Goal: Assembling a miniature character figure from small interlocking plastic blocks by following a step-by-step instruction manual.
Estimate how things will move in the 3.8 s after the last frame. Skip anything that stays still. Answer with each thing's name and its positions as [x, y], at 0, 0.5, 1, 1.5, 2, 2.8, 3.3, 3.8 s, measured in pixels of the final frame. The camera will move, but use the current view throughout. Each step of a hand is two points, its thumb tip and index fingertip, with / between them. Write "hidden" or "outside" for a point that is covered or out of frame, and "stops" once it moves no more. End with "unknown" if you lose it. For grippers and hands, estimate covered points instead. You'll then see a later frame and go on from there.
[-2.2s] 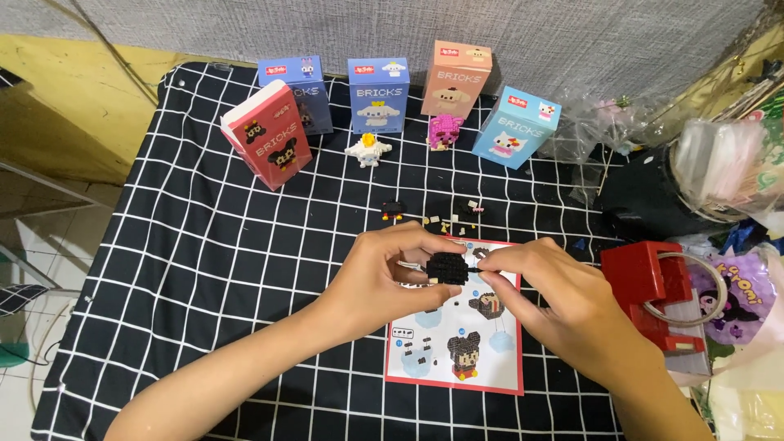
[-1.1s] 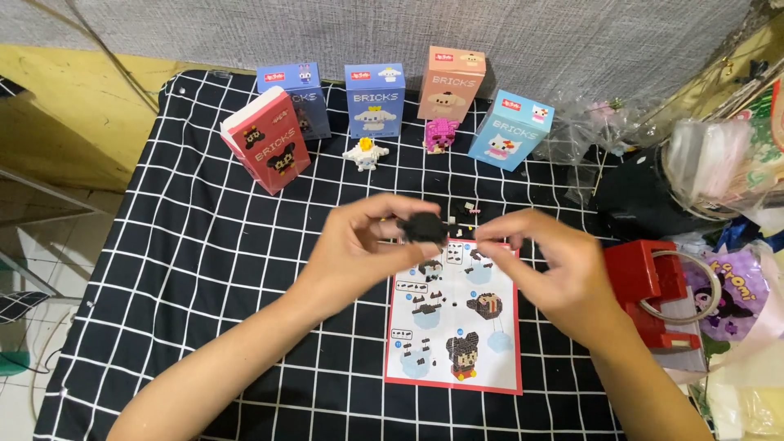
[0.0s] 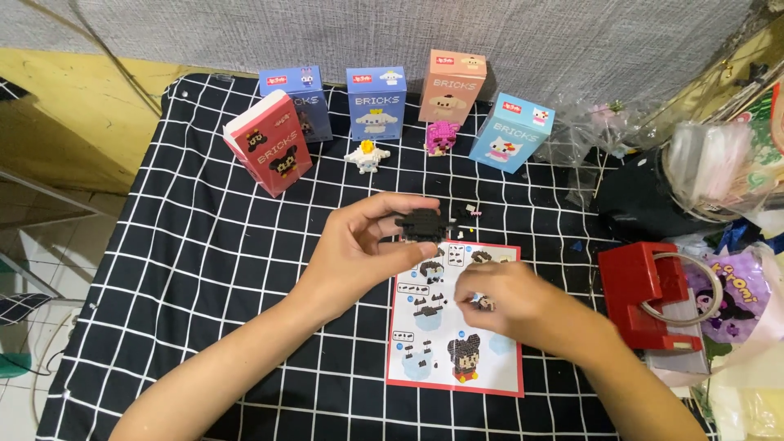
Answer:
black brick figure head: [424, 225] [451, 278] [458, 295] [457, 299] [454, 290] [462, 289] [466, 299] [466, 305]
left hand: [433, 250]/[437, 206] [458, 305]/[472, 253] [462, 317]/[478, 270] [455, 316]/[475, 276] [460, 310]/[471, 267] [462, 312]/[471, 279] [466, 320]/[476, 290] [459, 319]/[478, 297]
right hand: [461, 313]/[462, 314] [502, 299]/[507, 298] [487, 302]/[484, 281] [486, 300]/[473, 274] [481, 288]/[464, 260] [481, 310]/[500, 295] [482, 320]/[501, 313] [480, 339]/[492, 306]

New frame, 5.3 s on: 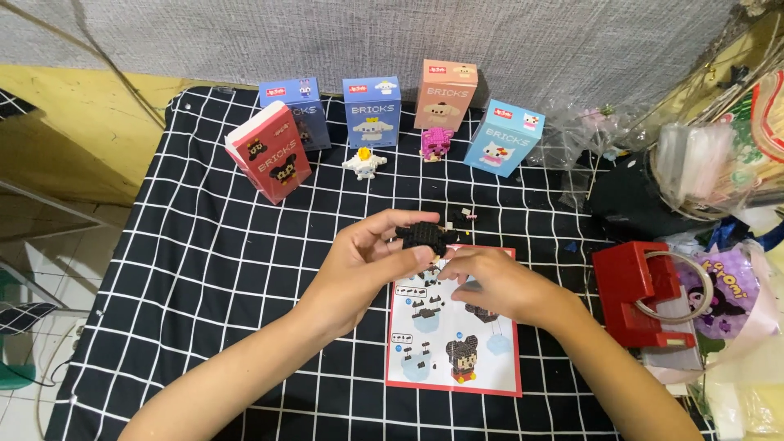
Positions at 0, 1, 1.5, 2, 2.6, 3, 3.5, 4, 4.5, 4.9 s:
black brick figure head: [424, 236] [423, 232] [432, 250] [436, 257] [435, 252] [435, 250] [460, 280] [462, 288] stops
tiny black brick: hidden hidden hidden hidden hidden [454, 275] [482, 279] [480, 288] [479, 293] hidden
left hand: [427, 254]/[435, 218] [419, 243]/[435, 208] [434, 269]/[450, 224] [438, 277]/[455, 228] [438, 271]/[453, 226] [437, 272]/[449, 224] [461, 295]/[474, 253] [453, 298]/[477, 260] [452, 298]/[479, 262] [452, 298]/[471, 283]
right hand: [453, 299]/[439, 284] [432, 290]/[437, 295] [447, 285]/[459, 289] [442, 289]/[451, 285] [445, 279]/[451, 287] [446, 277]/[463, 288] [492, 282]/[487, 275] [490, 294]/[490, 285] [489, 301]/[495, 297] [486, 306]/[497, 305]

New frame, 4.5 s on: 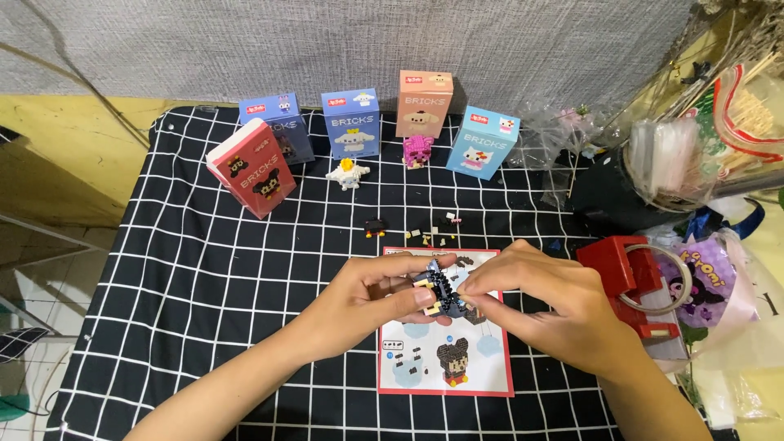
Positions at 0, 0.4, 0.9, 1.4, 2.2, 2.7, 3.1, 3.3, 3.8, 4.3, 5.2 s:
black brick figure head: [441, 292] [440, 293] [442, 298] [439, 286] [434, 286] [432, 278] [393, 233] [394, 226] [413, 244] [421, 258] [444, 288]
left hand: [430, 300]/[457, 264] [431, 300]/[451, 285] [429, 308]/[441, 280] [434, 305]/[442, 272] [436, 314]/[430, 274] [435, 306]/[428, 265] [398, 255]/[392, 214] [395, 244]/[398, 196] [410, 261]/[410, 224] [416, 277]/[413, 235] [438, 312]/[438, 269]
right hand: [468, 301]/[472, 297] [465, 307]/[475, 304] [465, 311]/[475, 311] [488, 280]/[479, 260] [459, 302]/[461, 280] [456, 293]/[457, 265] [429, 289]/[423, 290] [417, 293]/[415, 293] [422, 293]/[430, 304] [423, 289]/[420, 287] [463, 286]/[470, 273]

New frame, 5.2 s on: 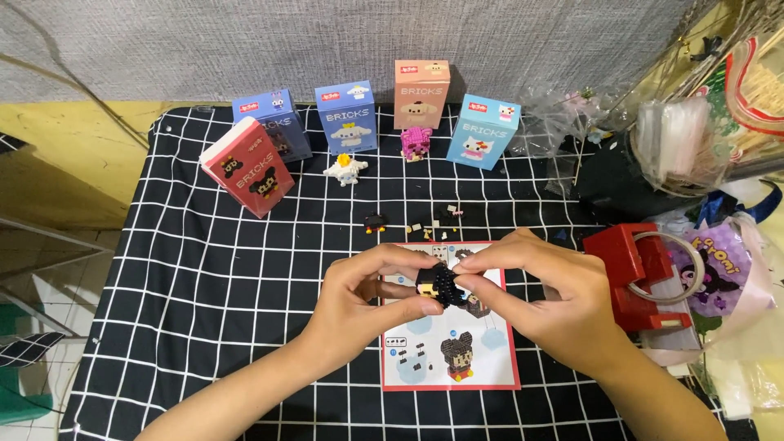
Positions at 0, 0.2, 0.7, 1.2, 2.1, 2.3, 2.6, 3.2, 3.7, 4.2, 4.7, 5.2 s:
black brick figure head: [440, 284] [440, 284] [440, 285] [441, 286] [440, 293] [440, 294] [440, 296] [425, 269] [399, 236] [395, 231] [417, 255] [431, 275]
left hand: [435, 309]/[434, 265] [435, 310]/[435, 264] [435, 309]/[436, 265] [434, 310]/[433, 268] [434, 318]/[436, 273] [435, 322]/[437, 277] [436, 326]/[438, 278] [423, 292]/[424, 242] [392, 248]/[388, 214] [387, 246]/[383, 217] [407, 270]/[415, 234] [427, 297]/[431, 248]
right hand: [460, 282]/[466, 268] [459, 282]/[466, 268] [465, 284]/[469, 268] [463, 287]/[465, 274] [462, 292]/[466, 282] [462, 293]/[466, 283] [461, 296]/[464, 291] [469, 270]/[470, 242] [448, 285]/[447, 300] [430, 271]/[405, 264] [397, 262]/[380, 259] [392, 276]/[395, 279]

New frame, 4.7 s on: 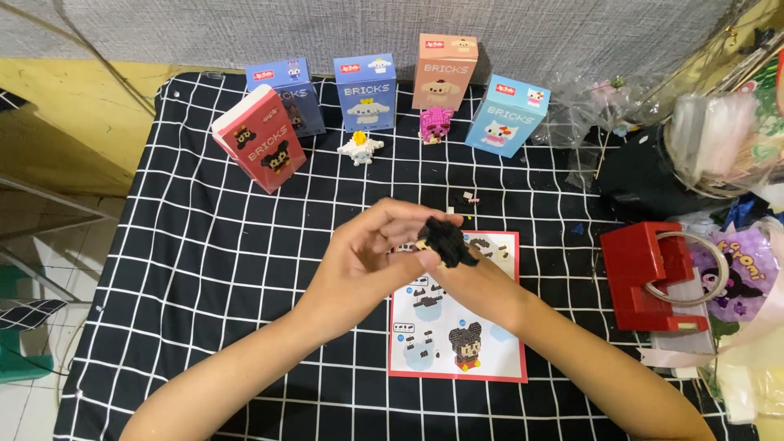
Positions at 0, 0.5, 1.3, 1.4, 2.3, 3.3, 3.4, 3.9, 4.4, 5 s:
black brick figure head: [445, 243] [455, 263] [459, 268] [460, 270] [461, 276] [462, 281] [462, 281] [464, 286] [465, 293] [440, 258]
tiny black brick: hidden hidden [476, 221] [490, 239] [475, 255] [472, 259] [472, 259] hidden hidden hidden
left hand: [433, 257]/[443, 220] [450, 286]/[457, 236] [454, 292]/[459, 237] [456, 296]/[461, 243] [461, 315]/[464, 258] [462, 319]/[464, 263] [463, 319]/[464, 266] [456, 300]/[466, 255] [455, 308]/[466, 264] [440, 279]/[449, 229]
right hand: [414, 247]/[394, 243] [407, 261]/[409, 264] [483, 227]/[481, 217] [501, 240]/[503, 228] [486, 263]/[492, 242] [482, 267]/[492, 250] [482, 267]/[491, 247] [490, 267]/[501, 227] [487, 275]/[502, 261] [481, 238]/[469, 228]

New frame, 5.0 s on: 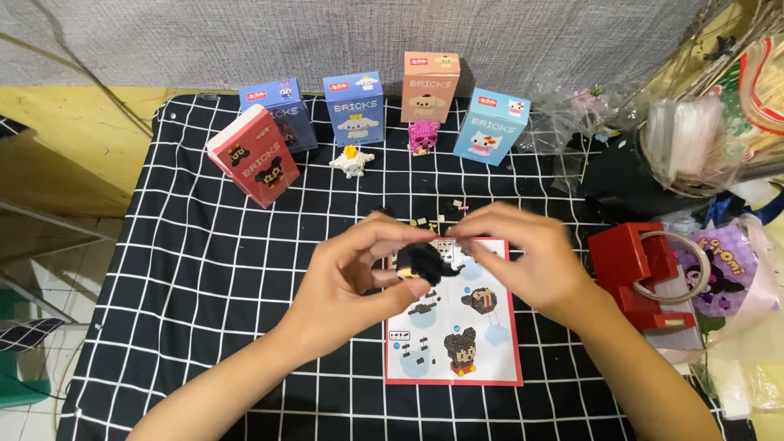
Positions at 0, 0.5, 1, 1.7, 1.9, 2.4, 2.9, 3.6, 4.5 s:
black brick figure head: [424, 263] [420, 248] [436, 263] [446, 280] [445, 280] [445, 281] [446, 281] [445, 287] [435, 246]
tiny black brick: hidden hidden [464, 252] [460, 268] [460, 268] [457, 269] [459, 265] [461, 271] hidden
left hand: [425, 284]/[431, 236] [420, 270]/[416, 225] [432, 281]/[438, 242] [446, 312]/[438, 272] [447, 313]/[437, 275] [447, 315]/[436, 278] [444, 316]/[438, 274] [444, 323]/[438, 279] [437, 274]/[420, 237]
right hand: [466, 244]/[454, 235] [439, 297]/[455, 309] [475, 260]/[472, 257] [469, 274]/[464, 272] [468, 274]/[463, 272] [463, 274]/[459, 273] [466, 272]/[460, 271] [465, 273]/[466, 279] [461, 285]/[460, 218]

